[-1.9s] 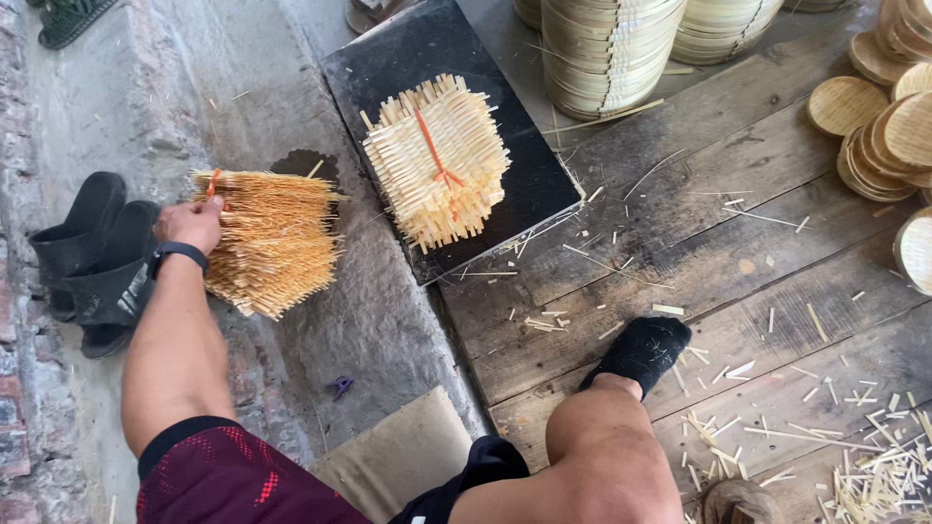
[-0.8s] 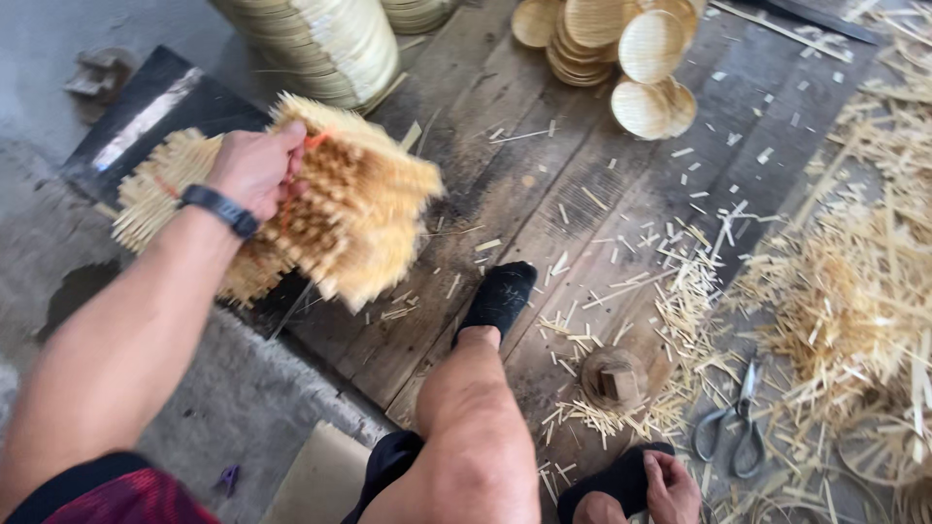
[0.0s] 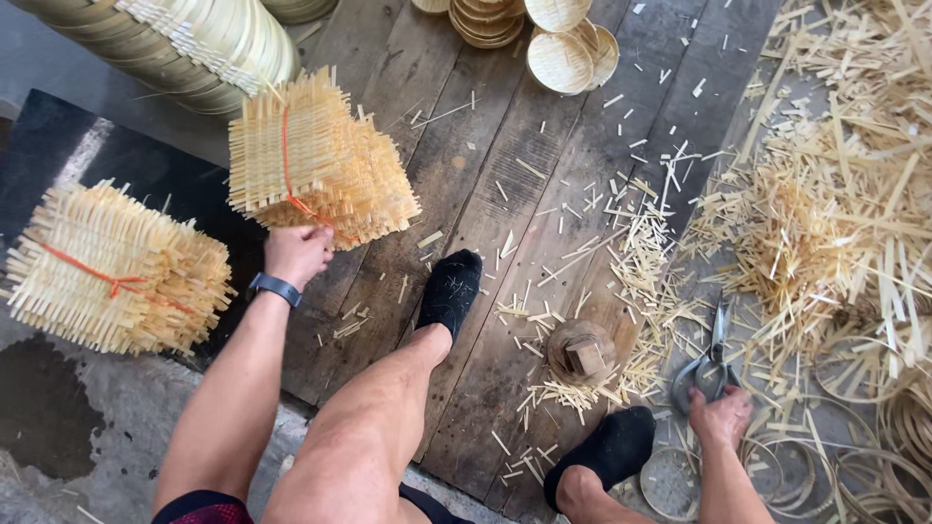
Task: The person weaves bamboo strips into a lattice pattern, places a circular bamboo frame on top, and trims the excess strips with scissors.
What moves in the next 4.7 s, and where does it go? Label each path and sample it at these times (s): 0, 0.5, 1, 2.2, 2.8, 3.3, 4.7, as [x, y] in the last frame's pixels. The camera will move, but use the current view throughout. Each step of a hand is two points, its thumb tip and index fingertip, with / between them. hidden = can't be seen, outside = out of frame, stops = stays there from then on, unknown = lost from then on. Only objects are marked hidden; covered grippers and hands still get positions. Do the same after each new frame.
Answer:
bundle of woven bamboo mats: [320, 163] [328, 165] [325, 169] [343, 162] [330, 166] stops
metal scissors: [714, 357] [709, 353] [363, 179] [702, 434] [691, 368] [703, 379] [703, 379]
orange tie string: [293, 189] [302, 201] [320, 209] [328, 293] stops
woven bamboo mat: hidden hidden hidden [329, 142] [307, 122] [257, 30] [429, 81]
round wooden mold with handle: [581, 354] [581, 354] [581, 354] [581, 354] [581, 354] [581, 354] [578, 320]
thin bamboo ring: [673, 482] [673, 482] [673, 482] [673, 482] [673, 482] [691, 410] [679, 414]
left hand: [320, 226]/[322, 229] [287, 157]/[280, 165] [305, 182]/[316, 190] [321, 184]/[288, 181] [299, 173]/[289, 162] [233, 99]/[238, 81] [373, 98]/[363, 74]
right hand: [690, 383]/[733, 382] [688, 392]/[709, 401] [405, 230]/[437, 244] [688, 458]/[702, 471] [657, 383]/[691, 379] [623, 387]/[629, 385] [595, 342]/[604, 337]

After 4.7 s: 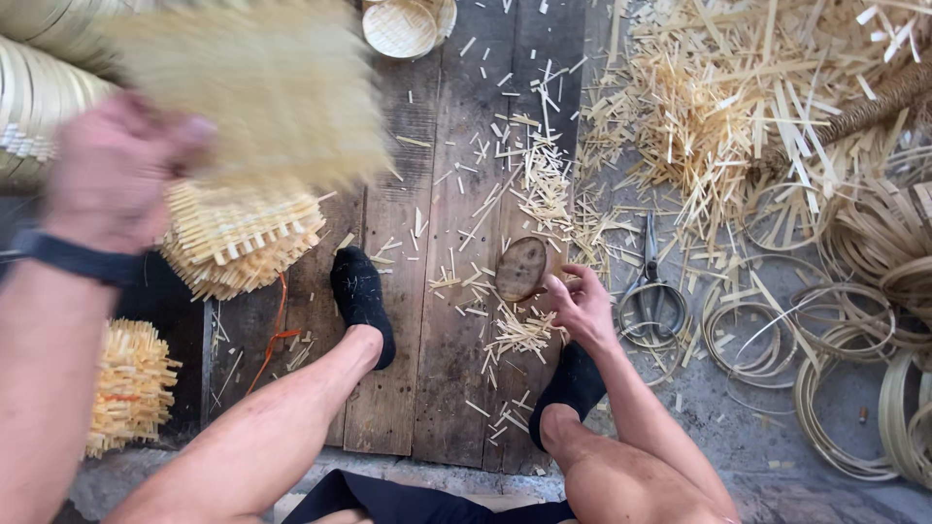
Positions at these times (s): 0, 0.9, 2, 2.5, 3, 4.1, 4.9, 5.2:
woven bamboo mat: [248, 90] [517, 269] [529, 275] stops
thin bamboo ring: [651, 314] [651, 314] [663, 327] [684, 308] [585, 314] [590, 292] [542, 274] [528, 271]
left hand: [200, 132]/[178, 109] [480, 269]/[473, 260] [472, 233]/[444, 213] [614, 257]/[615, 236] [571, 205]/[570, 268] [542, 233]/[554, 256] [504, 227]/[501, 250] [493, 253]/[488, 248]
right hand: [554, 280]/[564, 271] [547, 280]/[551, 276] [660, 293]/[665, 301] [701, 287]/[700, 268] [580, 271]/[586, 247] [648, 256]/[618, 276] [595, 253]/[585, 266] [567, 271]/[573, 267]

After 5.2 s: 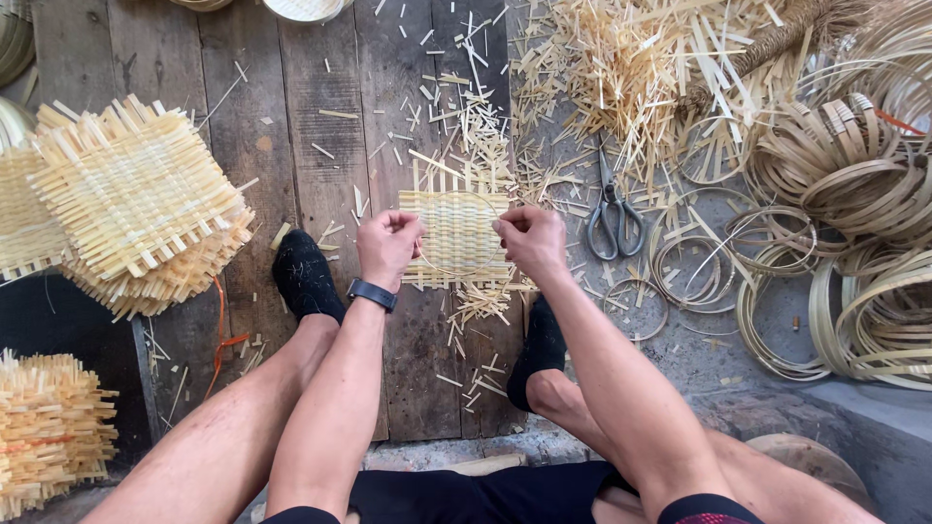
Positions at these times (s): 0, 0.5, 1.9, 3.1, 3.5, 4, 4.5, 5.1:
left hand: [419, 220]/[414, 216] [421, 232]/[416, 226] [424, 229]/[418, 224] [456, 191]/[455, 197] [438, 203]/[432, 209] [443, 219]/[434, 201] [457, 204]/[450, 195] [456, 216]/[454, 193]
right hand: [498, 226]/[504, 222] [496, 231]/[499, 226] [489, 225]/[495, 223] [484, 210]/[492, 221] [483, 208]/[493, 218] [554, 185]/[566, 191] [650, 268]/[664, 264] [632, 327]/[636, 323]

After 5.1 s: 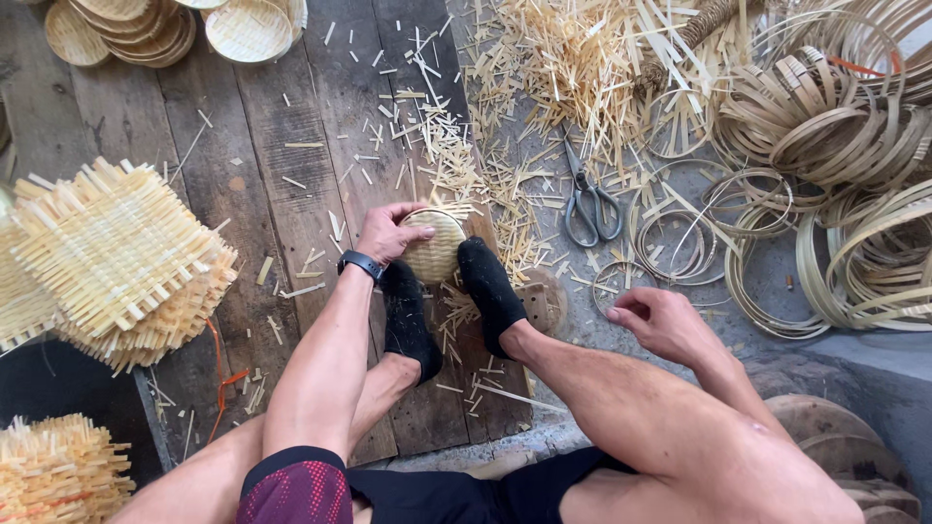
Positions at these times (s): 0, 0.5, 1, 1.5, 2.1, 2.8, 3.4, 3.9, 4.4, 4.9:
metal scissors: [585, 189] [585, 189] [585, 185] [537, 207] [545, 208] [552, 217] [548, 212] [541, 214] [542, 218] [534, 220]
woven bamboo mat: [431, 245] [443, 241] [450, 212] [467, 232] [465, 233] [469, 234] [471, 239] stops
round wooden mold with handle: [539, 303] [444, 242] [451, 207] [467, 229] [467, 229] [471, 230] [473, 236] stops
thin bamboo ring: [431, 245] [443, 241] [451, 213] [467, 232] [465, 233] [469, 234] [471, 239] stops
left hand: [433, 228]/[429, 205] [452, 277]/[462, 263] [441, 243]/[447, 205] [482, 245]/[457, 219] [479, 253]/[460, 221] [483, 251]/[461, 223] [457, 260]/[477, 225] [478, 254]/[466, 222] [469, 261]/[473, 223] [476, 260]/[474, 224]
right hand: [615, 314]/[621, 309] [582, 260]/[593, 249] [582, 246]/[594, 231] [533, 274]/[564, 259] [560, 243]/[572, 240] [552, 253]/[576, 248] [559, 249]/[582, 234] [558, 244]/[576, 233] [563, 236]/[577, 232] [556, 240]/[574, 230]

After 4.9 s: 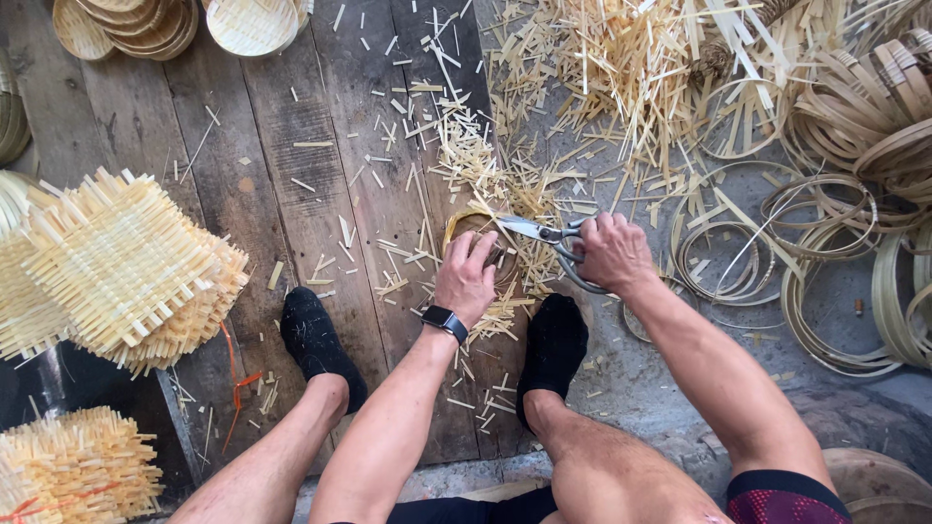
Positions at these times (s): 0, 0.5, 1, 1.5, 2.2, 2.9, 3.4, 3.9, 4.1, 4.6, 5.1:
metal scissors: [553, 237] [555, 237] [560, 239] [567, 232] [606, 196] stops
woven bamboo mat: [479, 247] [475, 247] [483, 252] [481, 253] [483, 259] [489, 267] [479, 261] [475, 263] [477, 258] [482, 272] [334, 132]
round wooden mold with handle: [479, 249] [477, 250] [483, 255] [479, 256] [482, 260] [490, 266] [478, 261] [475, 264] [485, 274] [485, 284] [522, 282]
thin bamboo ring: [479, 247] [475, 247] [483, 252] [481, 253] [483, 259] [489, 267] [479, 261] [475, 263] [477, 258] [482, 272] [334, 132]
left hand: [490, 267]/[489, 229] [479, 270]/[492, 236] [490, 272]/[473, 233] [482, 277]/[487, 240] [458, 236]/[442, 227] [470, 245]/[466, 241] [458, 277]/[466, 274] [453, 278]/[457, 275] [462, 274]/[457, 263] [462, 262]/[463, 255] [307, 178]/[318, 174]
right hand: [583, 245]/[603, 234] [585, 246]/[603, 237] [584, 250]/[602, 238] [585, 247]/[606, 236] [588, 245]/[623, 226] [517, 241]/[521, 249] [518, 267]/[519, 270] [529, 263]/[531, 269] [522, 262]/[553, 229] [478, 284]/[491, 271] [535, 270]/[525, 255]

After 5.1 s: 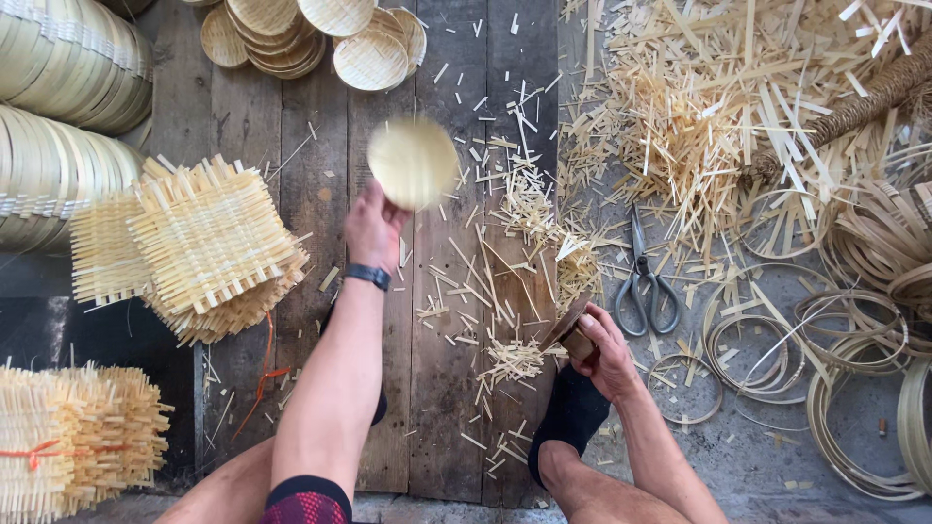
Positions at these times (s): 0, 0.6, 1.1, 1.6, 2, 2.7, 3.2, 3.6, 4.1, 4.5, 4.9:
woven bamboo mat: [412, 163] outside stops
round wooden mold with handle: [569, 329] [515, 303] [511, 299] [510, 298] hidden hidden hidden hidden hidden hidden hidden
thin bamboo ring: [412, 163] outside stops
woven bamboo mat: [211, 233] [211, 233] [216, 224] [179, 103] [511, 285] [515, 289] [531, 281] [545, 285] stops
thin bamboo ring: hidden hidden hidden hidden [761, 352] [761, 352] [761, 352] [785, 355] [615, 388] [650, 505] [614, 442]
left hand: [395, 196]/[404, 195] [479, 294]/[474, 276] [277, 279]/[244, 225] [192, 172]/[190, 174] [528, 343]/[527, 321] [482, 292]/[475, 282] [488, 284]/[470, 263] [452, 267]/[430, 250] [448, 265]/[436, 251] [684, 515]/[714, 451] [590, 306]/[606, 344]
right hand: [587, 319]/[576, 304] [531, 304]/[527, 307] [530, 303]/[525, 302] [549, 299]/[553, 294] [544, 303]/[547, 296] [546, 303]/[550, 297] [621, 288]/[626, 285] [794, 366]/[840, 383] [645, 469]/[651, 487] outside [778, 438]/[752, 394]

